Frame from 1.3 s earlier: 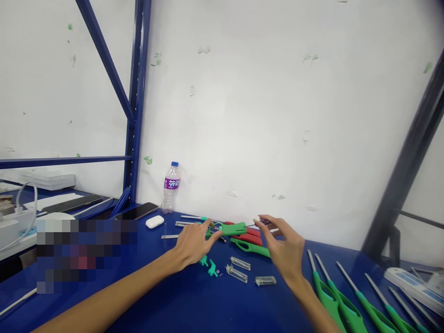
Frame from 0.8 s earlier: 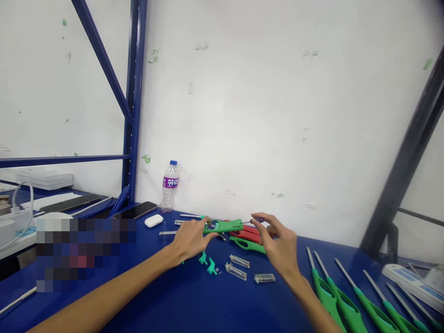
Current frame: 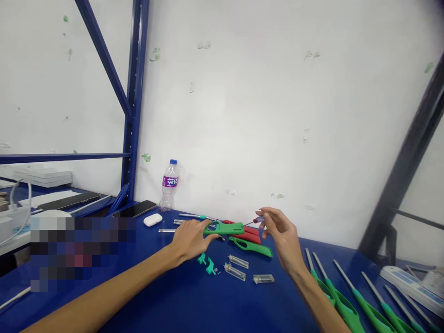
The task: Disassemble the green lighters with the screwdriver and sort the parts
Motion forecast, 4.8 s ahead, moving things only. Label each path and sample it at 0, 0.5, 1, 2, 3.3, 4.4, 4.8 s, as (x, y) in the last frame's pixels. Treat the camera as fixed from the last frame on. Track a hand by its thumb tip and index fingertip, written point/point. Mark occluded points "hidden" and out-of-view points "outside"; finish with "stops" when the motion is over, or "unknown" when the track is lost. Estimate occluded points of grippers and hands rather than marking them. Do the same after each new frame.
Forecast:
green lighter body: (226, 228) (228, 229) (230, 232) (228, 228) (213, 228) (218, 233) (220, 236)
left hand: (215, 234)/(207, 225) (216, 234)/(209, 224) (217, 238)/(211, 226) (216, 235)/(209, 224) (201, 233)/(197, 223) (206, 239)/(201, 227) (207, 242)/(203, 229)
right hand: (265, 213)/(260, 212) (270, 210)/(265, 208) (270, 210)/(265, 209) (272, 211)/(265, 209) (255, 219)/(245, 221) (263, 215)/(253, 216) (263, 214)/(256, 212)

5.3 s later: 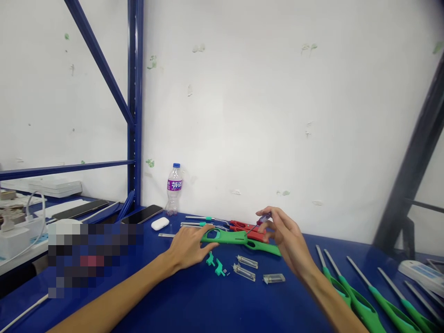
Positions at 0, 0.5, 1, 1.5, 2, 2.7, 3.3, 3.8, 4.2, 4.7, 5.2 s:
small purple-handled screwdriver: (260, 221) (261, 221) (255, 225) (259, 229) (257, 232) (259, 236) (263, 233) hidden hidden hidden hidden
green lighter body: (227, 237) (227, 239) (226, 238) (228, 235) (227, 235) (232, 239) (218, 227) (222, 228) (233, 237) (239, 232) (239, 235)
left hand: (215, 243)/(210, 231) (216, 245)/(210, 232) (215, 244)/(209, 232) (215, 242)/(210, 230) (215, 241)/(210, 230) (218, 246)/(215, 231) (207, 233)/(204, 222) (210, 234)/(206, 223) (216, 241)/(219, 224) (216, 248)/(209, 243) (222, 250)/(209, 258)
right hand: (271, 211)/(261, 213) (271, 211)/(259, 212) (270, 210)/(258, 223) (253, 228)/(252, 231) (256, 235)/(248, 231) (253, 237)/(253, 235) (252, 230)/(252, 232) (241, 243)/(243, 242) (240, 233)/(241, 237) (251, 224)/(253, 235) (253, 228)/(250, 232)

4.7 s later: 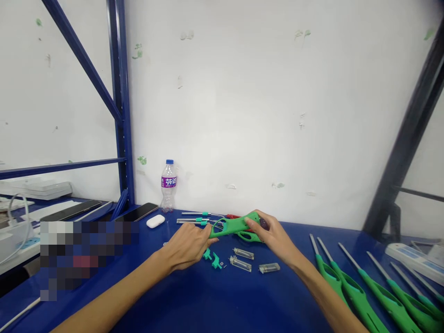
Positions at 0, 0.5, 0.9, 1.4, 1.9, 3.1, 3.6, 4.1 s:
green lighter body: (234, 226) (234, 228) (233, 224) (236, 221) (235, 222) (233, 225) (233, 226) (230, 234)
left hand: (212, 242)/(205, 238) (218, 244)/(205, 253) (212, 238)/(212, 227) (211, 237)/(211, 229) (209, 233)/(208, 225) (210, 233)/(206, 229) (209, 226)/(209, 223) (209, 224)/(208, 220)
right hand: (245, 217)/(248, 228) (247, 221)/(244, 225) (243, 218)/(241, 220) (249, 215)/(247, 217) (242, 222)/(241, 214) (240, 224)/(240, 220) (239, 224)/(240, 223) (234, 228)/(242, 230)

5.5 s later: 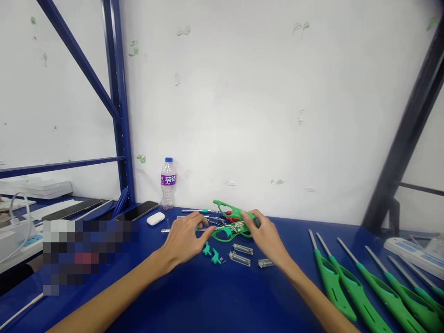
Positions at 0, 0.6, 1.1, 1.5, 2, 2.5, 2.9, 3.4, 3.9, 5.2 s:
small purple-handled screwdriver: hidden hidden hidden (279, 221) (261, 267) (261, 268) (258, 264) (255, 262) (254, 259) (253, 253)
green lighter body: (230, 232) (236, 238) (250, 297) (250, 297) (250, 299) (249, 295) (244, 287) (245, 286) (244, 291) (240, 293)
green lighter cover half: (234, 212) (270, 207) (288, 236) (288, 241) (284, 234) stops
teal plastic trigger: hidden (227, 238) (238, 289) (236, 288) (237, 289) (235, 285) (223, 250) stops
clear fuel tank: (239, 227) (246, 237) (264, 296) (263, 295) (263, 296) (261, 293) (259, 284) (255, 278) (253, 273) (250, 264)
metal nozzle tube with wires: (187, 230) (188, 238) (204, 264) (201, 267) (199, 268) (200, 266) (207, 270) (189, 266) (188, 264) (183, 263)
left hand: (214, 226)/(207, 227) (216, 232)/(211, 234) (222, 274)/(218, 281) (227, 283)/(232, 281) (228, 284)/(228, 284) (228, 272)/(226, 277) (221, 247)/(225, 249) (235, 278)/(240, 282) (231, 267)/(239, 269) (231, 273)/(235, 267)
right hand: (242, 213)/(244, 221) (273, 209)/(278, 211) (289, 233)/(295, 232) (269, 228)/(275, 232) (262, 307)/(258, 294) (264, 311)/(261, 291) (257, 300)/(252, 279) (246, 281)/(254, 280) (245, 276)/(252, 275) (245, 270)/(249, 273)

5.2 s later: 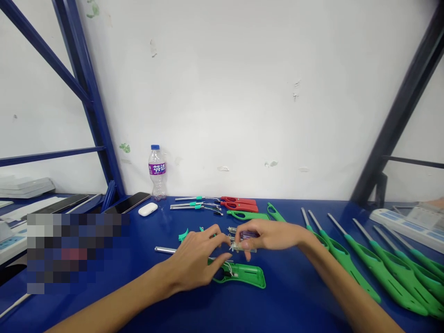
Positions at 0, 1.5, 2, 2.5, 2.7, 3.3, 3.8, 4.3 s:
small purple-handled screwdriver: (247, 236) (244, 236) (244, 239) (245, 242) (246, 244) (247, 251) stops
green lighter body: (234, 274) (234, 274) (234, 274) (236, 275) (235, 275) (235, 272) (235, 265) (233, 260)
clear fuel tank: (243, 247) (238, 251) (241, 255) (245, 254) stops
metal nozzle tube with wires: (176, 252) (190, 254) (194, 255) (192, 255) (191, 255) (196, 253) (198, 242) (193, 239)
left hand: (226, 256)/(230, 250) (209, 227)/(206, 226) (212, 237)/(207, 238) (216, 263)/(207, 261) (215, 267)/(208, 264) (217, 257)/(212, 259) (220, 242)/(211, 249) (218, 237)/(211, 243)
right hand: (239, 253)/(243, 254) (237, 263)/(237, 253) (236, 265)/(247, 250) (242, 276)/(246, 256) (246, 286)/(245, 259) (255, 301)/(249, 268) (252, 301)/(247, 271) (254, 298)/(246, 274)

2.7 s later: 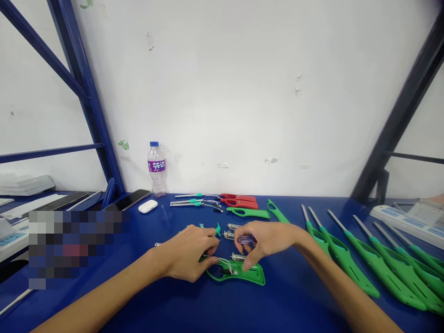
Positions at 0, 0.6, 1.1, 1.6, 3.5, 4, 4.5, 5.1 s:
small purple-handled screwdriver: (246, 240) (247, 247) (248, 248) (246, 247) (269, 191) (276, 193) (285, 194) (287, 196)
green lighter body: (234, 271) (234, 268) (234, 261) (232, 256) (227, 255) stops
metal nozzle tube with wires: (191, 252) (196, 250) (197, 239) (192, 236) (191, 211) stops
left hand: (215, 263)/(208, 260) (217, 253)/(212, 256) (220, 239)/(211, 246) (218, 234)/(211, 240) (288, 301)/(319, 290) unknown
right hand: (246, 282)/(245, 255) (254, 296)/(248, 264) (251, 296)/(246, 267) (253, 293)/(246, 270) (268, 165)/(263, 167) (275, 170)/(270, 173) (288, 170)/(282, 173) (290, 172)/(284, 175)

